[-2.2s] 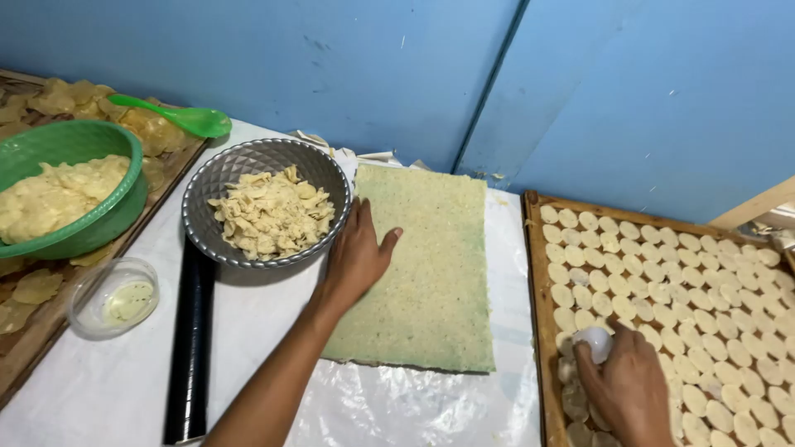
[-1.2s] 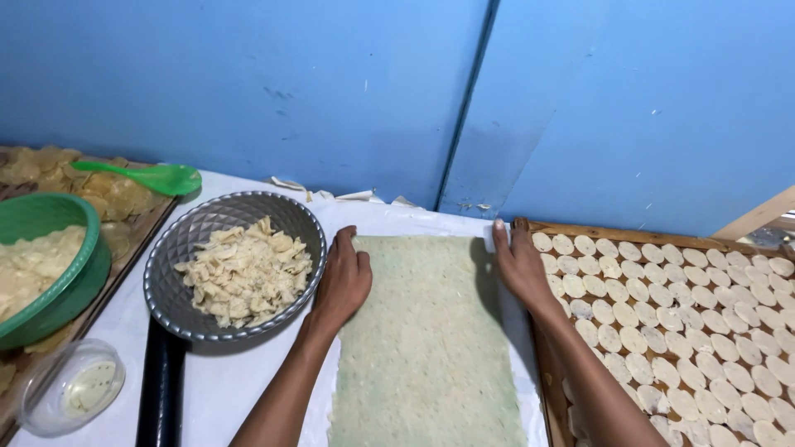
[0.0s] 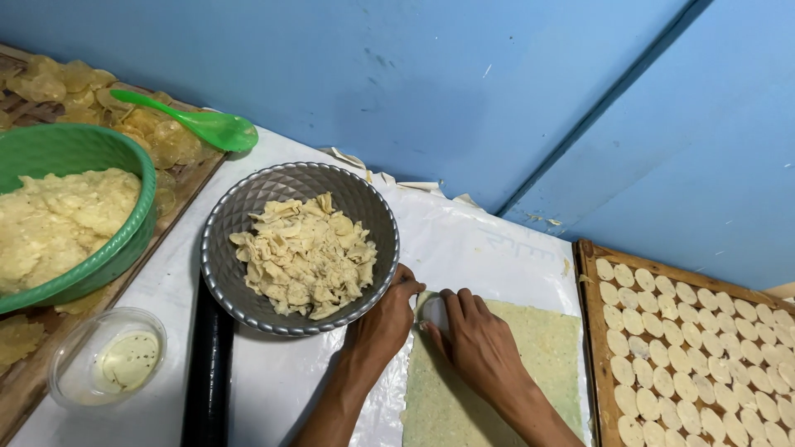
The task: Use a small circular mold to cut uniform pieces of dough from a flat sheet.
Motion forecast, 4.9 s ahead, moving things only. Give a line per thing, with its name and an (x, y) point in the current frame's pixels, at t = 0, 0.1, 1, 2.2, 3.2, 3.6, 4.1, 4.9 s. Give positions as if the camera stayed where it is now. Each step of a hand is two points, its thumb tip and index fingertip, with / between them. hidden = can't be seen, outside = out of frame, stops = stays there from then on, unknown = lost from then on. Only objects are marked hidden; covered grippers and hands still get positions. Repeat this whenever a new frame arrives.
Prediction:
small white circular mold: (434, 312) (431, 309) (430, 307) (460, 318) (453, 315) (452, 313) (495, 329) (476, 315)
left hand: (401, 296)/(422, 283) (398, 299)/(423, 283) (399, 301)/(420, 290) (422, 278)/(409, 302) stops
right hand: (427, 325)/(444, 304) (426, 321)/(444, 303) (424, 318)/(440, 307) (453, 328)/(468, 313) (446, 324)/(458, 313) (444, 322)/(459, 313) (488, 341)/(500, 318) (470, 323)/(480, 313)

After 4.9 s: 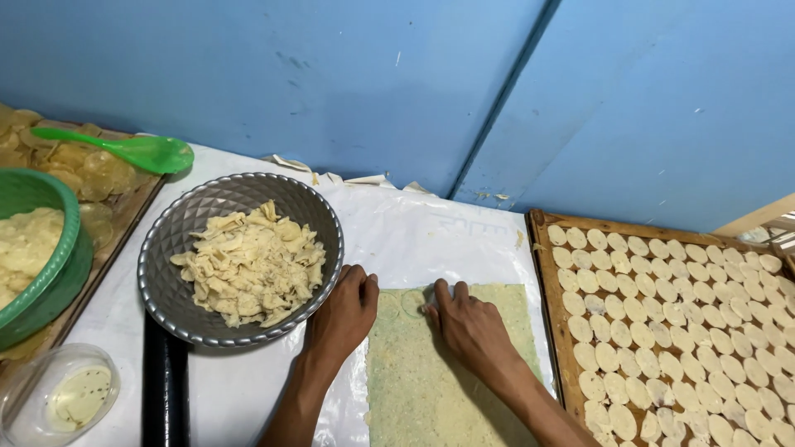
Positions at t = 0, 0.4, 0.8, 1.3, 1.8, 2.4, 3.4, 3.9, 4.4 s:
small white circular mold: (432, 298) (435, 298) (484, 305) (462, 298) (461, 300) (503, 301) (487, 297) (541, 292) (513, 297)
right hand: (426, 306)/(437, 296) (427, 305)/(437, 296) (479, 314)/(487, 292) (454, 302)/(469, 298) (457, 307)/(468, 299) (498, 313)/(509, 293) (481, 304)/(491, 297) (535, 297)/(546, 279) (506, 302)/(520, 296)

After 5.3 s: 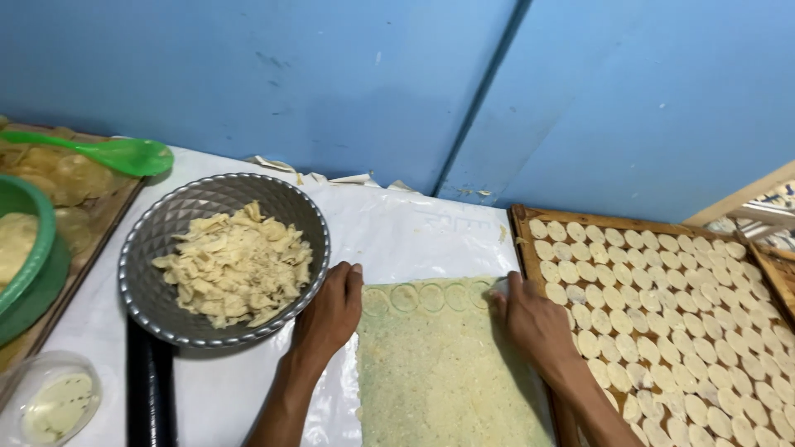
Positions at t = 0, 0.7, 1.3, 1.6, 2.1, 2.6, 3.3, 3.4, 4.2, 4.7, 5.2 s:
small white circular mold: (502, 291) (366, 333) (363, 335) (362, 336) (412, 336) (394, 325) (392, 329) (391, 327) (423, 325) (419, 321) (417, 320)
right hand: (495, 292)/(509, 289) (356, 346)/(377, 327) (357, 347)/(372, 329) (356, 345)/(373, 328) (403, 348)/(417, 318) (379, 329)/(402, 321) (383, 339)/(398, 322) (383, 335)/(398, 320) (413, 334)/(427, 316) stops

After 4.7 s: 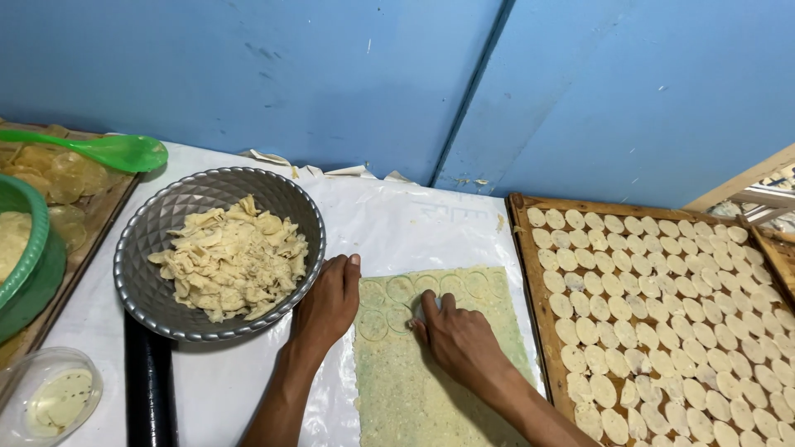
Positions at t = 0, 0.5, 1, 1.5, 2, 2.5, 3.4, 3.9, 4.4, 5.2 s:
small white circular mold: (420, 312) (418, 311) (462, 310) (451, 306) (449, 310) (484, 306) (475, 304) (473, 308) (523, 309) (500, 303)
right hand: (415, 321)/(425, 305) (412, 320)/(426, 307) (457, 320)/(467, 298) (440, 310)/(458, 307) (442, 316)/(450, 308) (481, 312)/(490, 292) (468, 310)/(478, 304) (468, 315)/(475, 305) (518, 315)/(528, 300) (494, 308)/(511, 300)

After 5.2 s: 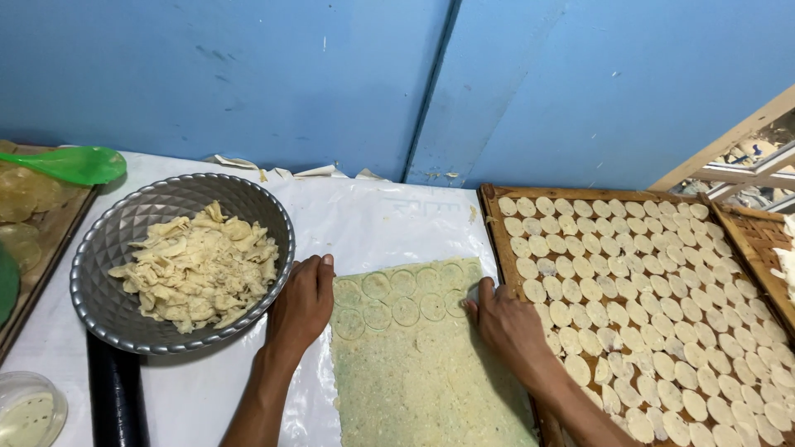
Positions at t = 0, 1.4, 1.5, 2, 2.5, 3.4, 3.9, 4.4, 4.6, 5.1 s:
small white circular mold: (475, 296) (339, 352) (337, 354) (337, 352) (369, 344) (373, 347) (370, 348) (395, 336) (413, 343) (403, 339)
right hand: (469, 301)/(485, 293) (329, 359)/(356, 346) (331, 368)/(348, 345) (329, 365)/(350, 340) (364, 350)/(376, 331) (361, 361)/(375, 342) (360, 360)/(374, 343) (391, 343)/(399, 329) (406, 354)/(416, 331) (389, 343)/(411, 334)

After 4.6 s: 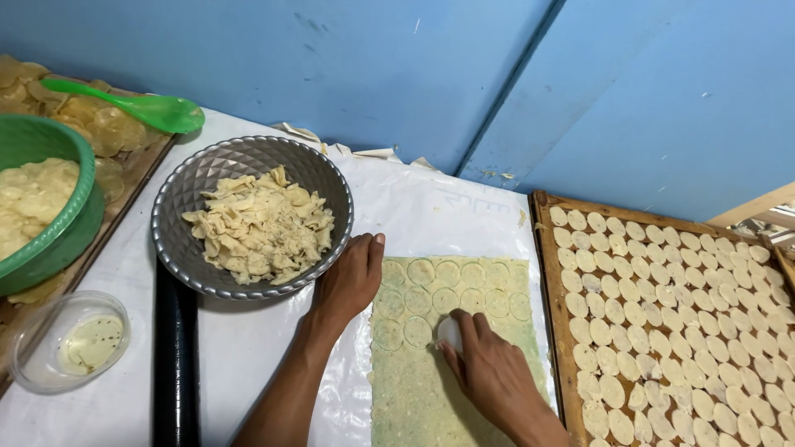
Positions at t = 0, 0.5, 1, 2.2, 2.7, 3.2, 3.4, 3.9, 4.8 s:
small white circular mold: (450, 333) (439, 327) (436, 326) (468, 324) (464, 327) (501, 332) (498, 332) (491, 329) (533, 336)
right hand: (442, 341)/(453, 322) (426, 328)/(447, 324) (428, 334)/(441, 324) (457, 328)/(476, 324) (454, 333)/(470, 326) (496, 344)/(507, 321) (489, 338)/(499, 326) (486, 337)/(494, 324) (528, 338)/(537, 324)

